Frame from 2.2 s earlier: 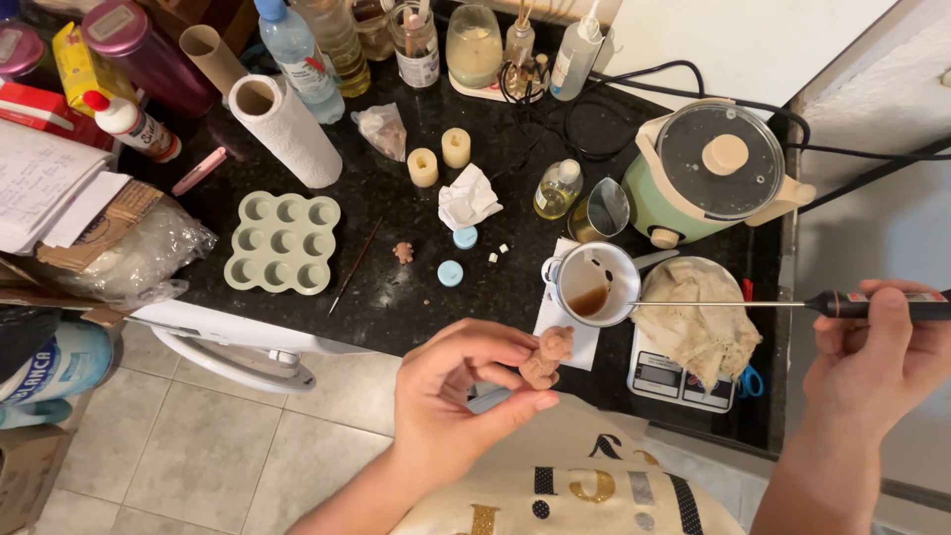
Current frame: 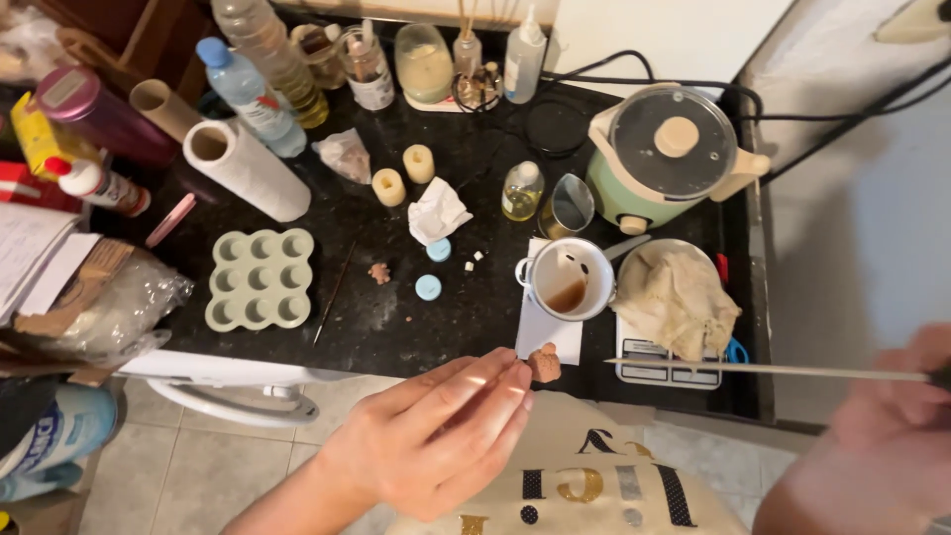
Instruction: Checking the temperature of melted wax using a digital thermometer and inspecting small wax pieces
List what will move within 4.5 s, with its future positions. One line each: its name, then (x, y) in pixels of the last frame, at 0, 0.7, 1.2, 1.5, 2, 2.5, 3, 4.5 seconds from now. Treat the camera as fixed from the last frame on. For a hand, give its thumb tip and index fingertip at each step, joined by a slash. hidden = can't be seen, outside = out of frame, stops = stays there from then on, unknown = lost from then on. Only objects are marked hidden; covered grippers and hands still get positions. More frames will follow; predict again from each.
digital probe thermometer: (933, 377) (874, 349) (903, 348) (675, 261) (749, 274) (882, 287) (796, 283) (802, 274)
brown wax teddy bear: (541, 364) (546, 360) (537, 365) (506, 340) (491, 329) (522, 358) (522, 355) (528, 365)
left hand: (511, 390)/(523, 400) (520, 394)/(530, 393) (506, 395)/(511, 385) (506, 370)/(487, 353) (477, 351)/(473, 342) (495, 352)/(501, 352) (496, 347)/(504, 349) (499, 357)/(516, 348)
right hand: outside outside/(923, 318) outside/(919, 343) (689, 249)/(693, 249) (777, 256)/(783, 265) (940, 275)/(943, 254) (876, 253)/(841, 254) (876, 238)/(836, 246)

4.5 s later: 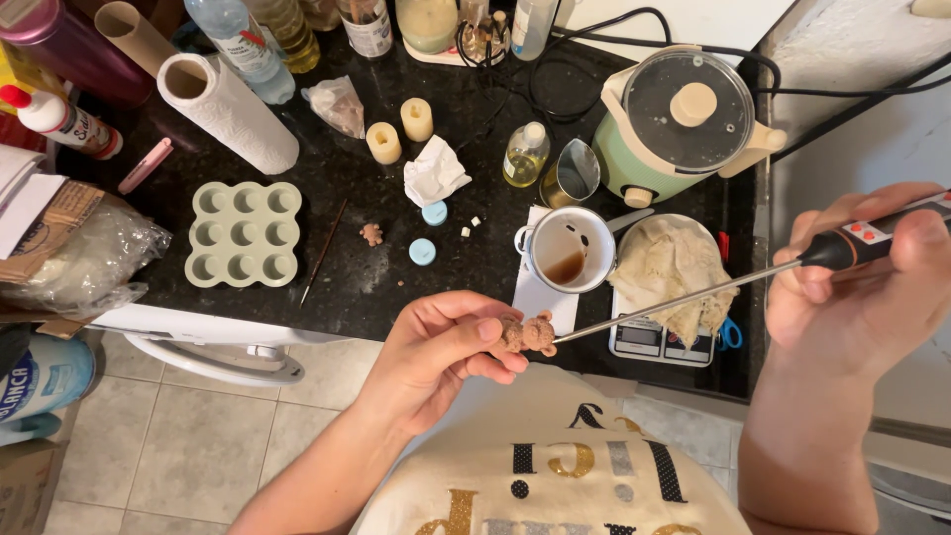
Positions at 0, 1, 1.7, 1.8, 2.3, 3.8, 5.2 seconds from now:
digital probe thermometer: (825, 253) (821, 248) (694, 253) (694, 254) (671, 264) (686, 353) (746, 266)
brown wax teddy bear: (528, 334) (515, 323) (483, 302) (482, 304) (444, 345) (409, 337) (402, 349)
left hand: (497, 326)/(515, 317) (502, 358)/(498, 314) (472, 330)/(481, 295) (474, 333)/(482, 296) (455, 372)/(449, 340) (413, 359)/(410, 339) (406, 370)/(405, 335)
right hand: (913, 216)/(865, 224) (880, 224)/(869, 231) (718, 242)/(719, 240) (717, 242)/(718, 241) (686, 257)/(694, 251) (752, 370)/(743, 327) (777, 261)/(785, 256)

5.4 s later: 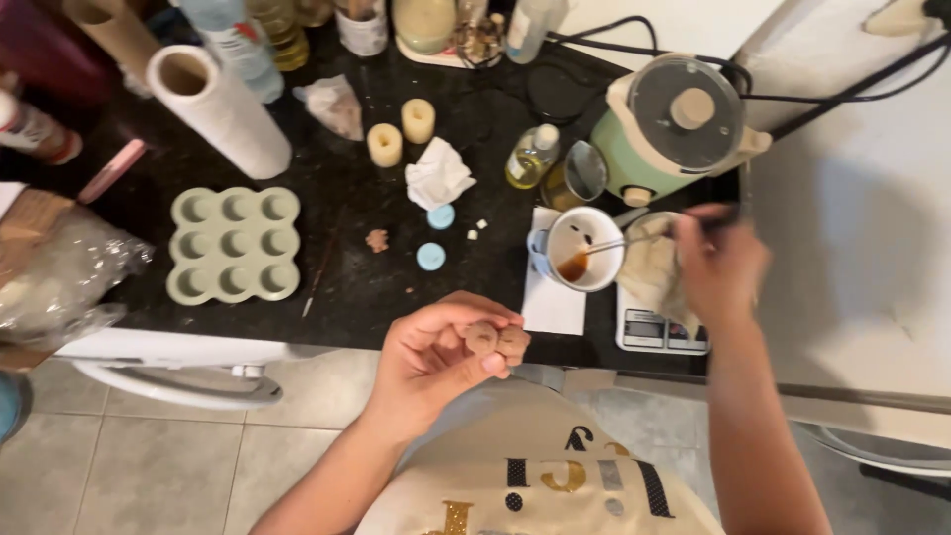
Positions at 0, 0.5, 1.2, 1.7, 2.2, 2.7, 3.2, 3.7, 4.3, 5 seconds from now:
digital probe thermometer: (681, 227) (721, 229) (921, 248) (916, 264) (924, 278) (669, 330) (563, 325) (558, 320) hidden hidden
brown wax teddy bear: (496, 340) (526, 298) (560, 306) (559, 316) (554, 322) (387, 307) (279, 347) (289, 356) (347, 340) (425, 341)
left hand: (498, 362)/(493, 325) (534, 317)/(533, 290) (564, 325)/(568, 310) (562, 338)/(578, 323) (555, 343)/(572, 315) (398, 330)/(398, 309) (283, 364)/(288, 331) (288, 368)/(294, 360) (347, 351)/(353, 339) (429, 359)/(429, 335)
right hand: (690, 220)/(694, 222) (746, 206)/(749, 217) outside/(919, 255) (888, 269)/(904, 262) (939, 281)/(908, 275) (741, 363)/(702, 329) (560, 334)/(577, 325) (416, 294)/(413, 280) (467, 295)/(454, 293) (458, 334)/(436, 332)

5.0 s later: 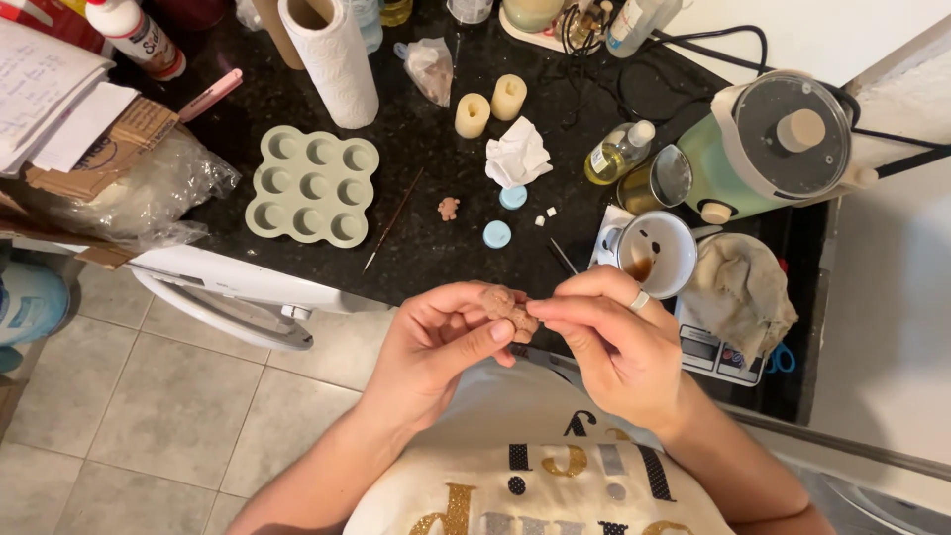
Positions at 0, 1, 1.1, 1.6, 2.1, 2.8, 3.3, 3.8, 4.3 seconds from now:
brown wax teddy bear: (508, 312) (521, 324) (524, 323) (539, 330) (540, 329) (528, 314) stops
tiny brown wax fragment: hidden (541, 321) (546, 319) (559, 312) hidden hidden (559, 311) (549, 313) (547, 314)
left hand: (510, 330)/(512, 307) (525, 348)/(527, 322) (533, 349)/(529, 302) (543, 331)/(541, 308) (530, 321)/(543, 315) (528, 326)/(526, 312) (532, 330)/(534, 309) (532, 337)/(535, 317) (526, 337)/(530, 314)
right hand: (554, 310)/(533, 303) (558, 313)/(551, 311) (561, 309)/(553, 310) (568, 304)/(558, 307) (564, 304)/(556, 305) (592, 289)/(575, 276) (562, 311)/(564, 303) (558, 314)/(557, 311) (554, 316)/(552, 312)

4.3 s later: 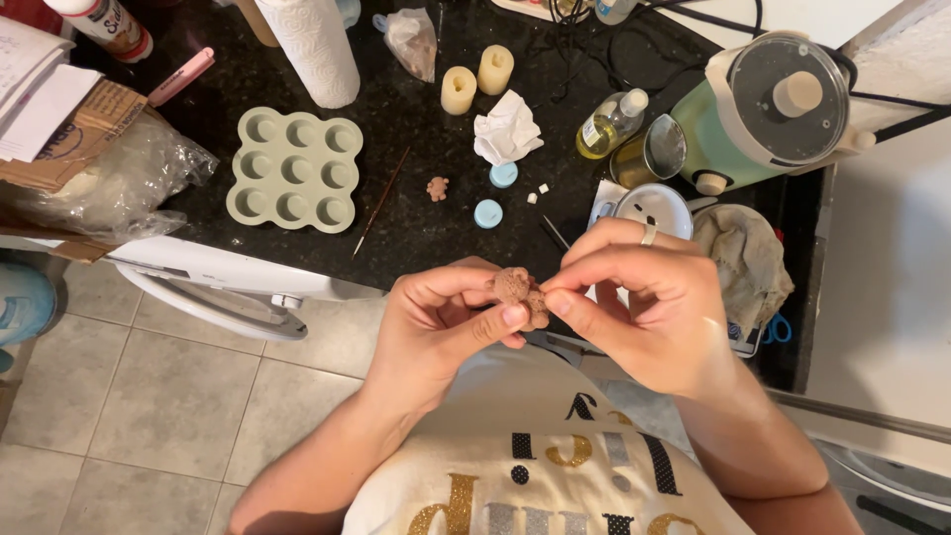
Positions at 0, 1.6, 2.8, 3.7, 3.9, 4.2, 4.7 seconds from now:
digital probe thermometer: hidden (828, 269) outside outside outside outside outside
brown wax teddy bear: (522, 296) (635, 319) (819, 379) (823, 396) (815, 391) stops
left hand: (521, 317)/(524, 293) (614, 305)/(635, 305) (815, 399)/(834, 351) (821, 431)/(831, 387) (810, 423)/(824, 379) (792, 421)/(815, 365) (792, 423)/(816, 366)
right hand: (549, 294)/(547, 290) (872, 260)/(903, 257) outside outside outside outside outside

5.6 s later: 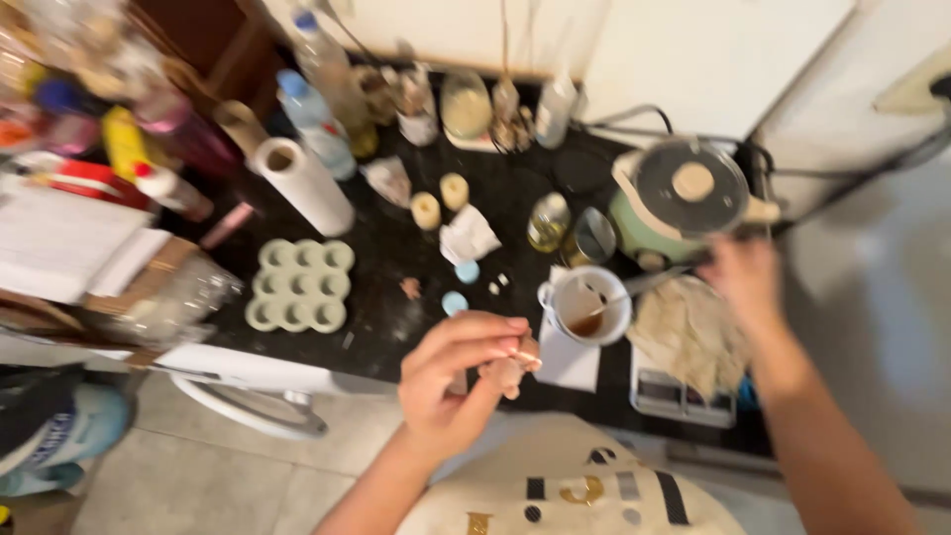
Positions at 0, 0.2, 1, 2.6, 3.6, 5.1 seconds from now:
digital probe thermometer: (704, 257) (842, 195) (916, 146) (799, 200) outside outside
brown wax teddy bear: (516, 366) (517, 353) (546, 401) (531, 399) (551, 379) (517, 373)
left hand: (507, 362)/(514, 346) (509, 344)/(517, 334) (523, 386)/(543, 373) (514, 409)/(528, 370) (546, 369)/(548, 354) (518, 378)/(513, 343)
right hand: (716, 233)/(713, 242) (879, 169)/(863, 190) outside (906, 137)/(906, 113) outside outside

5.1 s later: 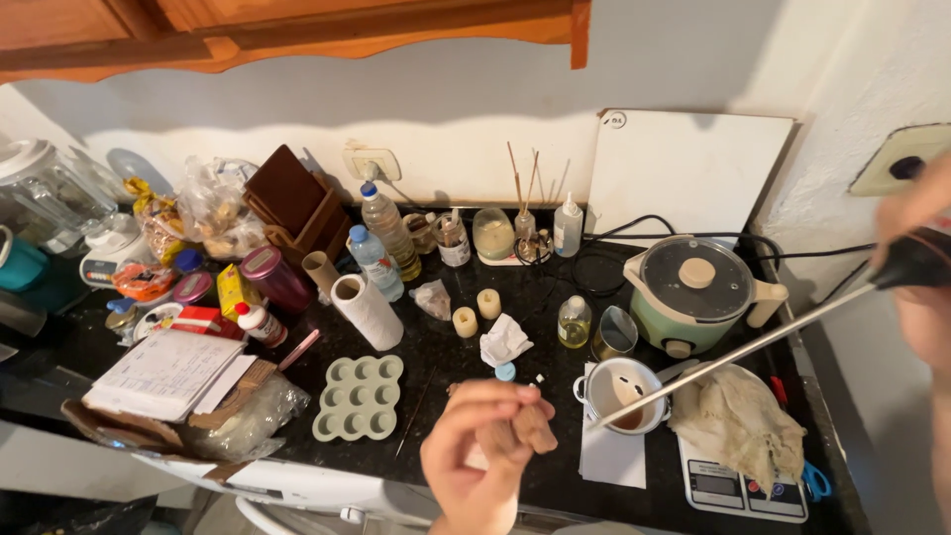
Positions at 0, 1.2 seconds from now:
digital probe thermometer: (895, 269) (816, 353)
brown wax teddy bear: (519, 432) (538, 393)
left hand: (520, 437)/(512, 407) (531, 398)/(539, 404)
right hand: (919, 253)/(903, 239) (867, 337)/(851, 338)

